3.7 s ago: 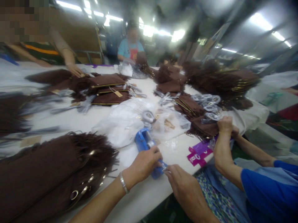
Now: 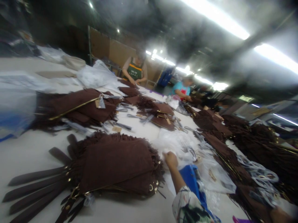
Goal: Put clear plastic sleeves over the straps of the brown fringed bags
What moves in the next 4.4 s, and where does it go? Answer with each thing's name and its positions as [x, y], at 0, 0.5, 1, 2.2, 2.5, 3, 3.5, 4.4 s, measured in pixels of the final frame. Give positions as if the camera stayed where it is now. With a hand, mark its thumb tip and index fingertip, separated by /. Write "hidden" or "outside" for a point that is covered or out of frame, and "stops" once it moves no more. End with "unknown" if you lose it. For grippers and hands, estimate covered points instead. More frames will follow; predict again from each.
clear plastic sleeve: hidden [171, 156] [171, 174] outside outside outside outside outside

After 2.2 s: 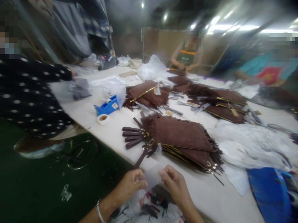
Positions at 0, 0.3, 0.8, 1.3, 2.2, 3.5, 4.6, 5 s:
clear plastic sleeve: [151, 178] [144, 181] [144, 180] [135, 182] [132, 174] [129, 173] [122, 173] [123, 174]
left hand: [148, 181]/[145, 184] [142, 179]/[137, 188] [139, 183]/[136, 187] [132, 175]/[128, 187] [125, 177]/[123, 188] [126, 177]/[125, 176] [122, 169]/[123, 174] [127, 171]/[126, 173]
right hand: [161, 171]/[165, 181] [155, 170]/[155, 178] [152, 168]/[155, 176] [146, 169]/[150, 178] [132, 170]/[134, 178] [134, 170]/[138, 179] [131, 173]/[130, 170] [128, 171]/[127, 176]

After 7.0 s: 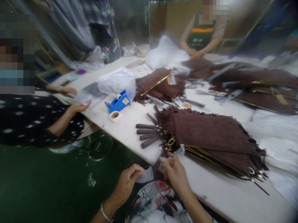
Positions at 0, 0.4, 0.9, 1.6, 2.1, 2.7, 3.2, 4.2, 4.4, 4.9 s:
clear plastic sleeve: [146, 176] [140, 173] [146, 178] [147, 178] [140, 173] [137, 175] [141, 173] [146, 172] [145, 169] [162, 156]
brown bag strap with gold clasp: [158, 163] [157, 160] [157, 161] [156, 160] [155, 162] [149, 161] [149, 160] [157, 156] [156, 154] [165, 153]
left hand: [142, 172]/[143, 175] [136, 170]/[138, 173] [140, 174]/[144, 177] [142, 174]/[143, 178] [135, 170]/[136, 174] [134, 172]/[134, 175] [137, 170]/[138, 174] [150, 166]/[150, 171] [148, 164]/[148, 168] [163, 149]/[166, 148]
right hand: [163, 158]/[166, 155] [158, 163]/[160, 166] [155, 174]/[155, 178] [156, 173]/[157, 180] [156, 160]/[159, 161] [153, 159]/[156, 165] [153, 158]/[155, 165] [166, 151]/[164, 151] [170, 145]/[168, 145] [171, 146]/[170, 148]

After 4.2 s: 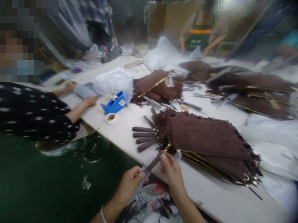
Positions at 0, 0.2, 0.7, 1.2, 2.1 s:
clear plastic sleeve: [141, 178] [141, 176] [158, 161] [159, 161] [163, 159]
brown bag strap with gold clasp: [153, 164] [151, 161] [159, 160] [159, 160] [163, 158]
left hand: [146, 173]/[146, 177] [144, 170]/[144, 174] [159, 155]/[162, 153] [163, 163]/[164, 156] [166, 158]/[165, 153]
right hand: [162, 156]/[161, 156] [167, 150]/[164, 150] [167, 151]/[166, 153] [169, 152]/[168, 154] [171, 153]/[168, 154]

